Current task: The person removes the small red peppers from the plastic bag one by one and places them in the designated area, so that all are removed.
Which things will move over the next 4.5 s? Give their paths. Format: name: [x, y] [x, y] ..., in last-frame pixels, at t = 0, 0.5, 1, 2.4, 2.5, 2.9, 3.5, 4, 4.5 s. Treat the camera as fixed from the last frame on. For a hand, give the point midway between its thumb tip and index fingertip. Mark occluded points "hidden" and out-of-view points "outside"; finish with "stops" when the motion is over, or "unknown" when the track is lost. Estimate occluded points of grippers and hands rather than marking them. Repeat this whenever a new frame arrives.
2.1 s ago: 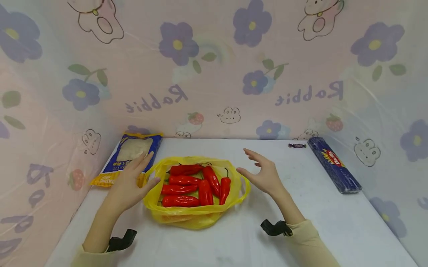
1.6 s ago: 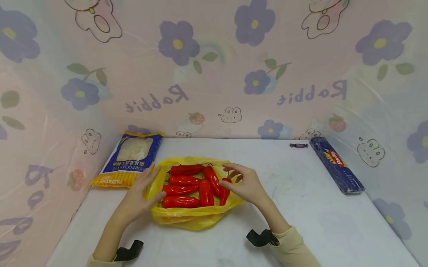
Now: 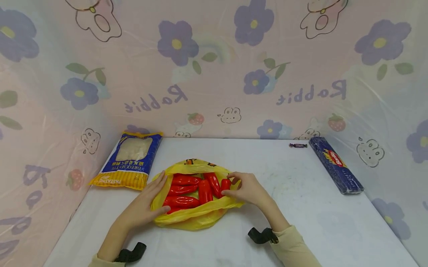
small red pepper: [225, 186] [223, 189] [222, 190] [217, 186] [217, 185] [215, 188] [224, 167] [245, 156] [245, 155]
right hand: [226, 188] [221, 191] [221, 193] [217, 178] [217, 176] [215, 177] [226, 155] [249, 145] [249, 146]

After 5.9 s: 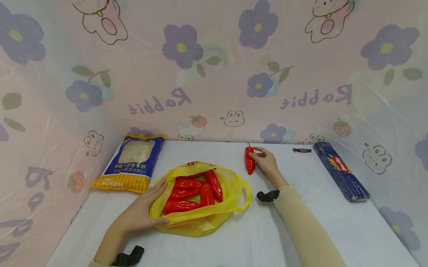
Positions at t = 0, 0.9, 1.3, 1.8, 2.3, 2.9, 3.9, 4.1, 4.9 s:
right hand: [254, 151] [255, 151] [250, 145] [231, 161] [214, 184] [212, 194] [211, 197] [210, 199] [205, 202]

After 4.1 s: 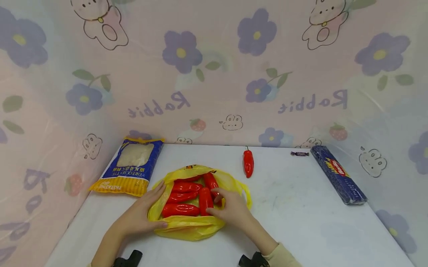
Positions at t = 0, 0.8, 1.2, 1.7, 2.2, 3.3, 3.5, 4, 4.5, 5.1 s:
small red pepper: [205, 201] [205, 202] [205, 201] [206, 199] [205, 200] [208, 199] [211, 194] [233, 174] [255, 157] [269, 156]
right hand: [209, 202] [204, 206] [206, 203] [207, 201] [208, 201] [210, 196] [213, 192] [237, 173] [259, 155] [275, 152]

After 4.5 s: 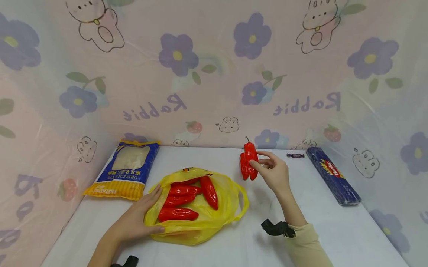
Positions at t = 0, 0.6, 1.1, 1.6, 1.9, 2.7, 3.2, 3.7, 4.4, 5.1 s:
small red pepper: [251, 159] [266, 158] [266, 162] [260, 166] [261, 166] [262, 164] [260, 164] [261, 164] stops
right hand: [256, 157] [271, 154] [271, 159] [266, 164] [265, 165] [268, 163] [268, 163] [268, 162] [243, 154] [208, 183]

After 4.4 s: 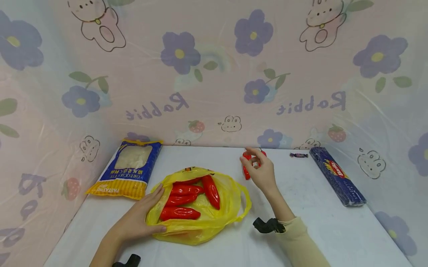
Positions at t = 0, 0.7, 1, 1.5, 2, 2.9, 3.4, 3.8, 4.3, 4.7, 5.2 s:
small red pepper: [211, 191] [211, 191] [211, 192] [212, 193] [211, 193] [212, 194] [220, 189] [262, 165] [279, 162] stops
right hand: [245, 154] [210, 183] [209, 186] [210, 189] [212, 192] [214, 196] [225, 192] [267, 165] [284, 162] stops

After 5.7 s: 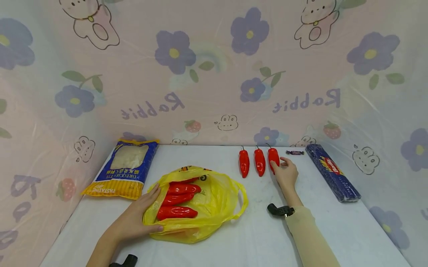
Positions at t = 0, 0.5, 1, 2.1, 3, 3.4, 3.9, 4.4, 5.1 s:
small red pepper: hidden hidden hidden hidden [178, 225] [178, 224] [178, 225] [180, 225] [197, 203]
right hand: [280, 160] [265, 150] [218, 170] [183, 223] [186, 231] [185, 229] [184, 227] [185, 229] [200, 206]

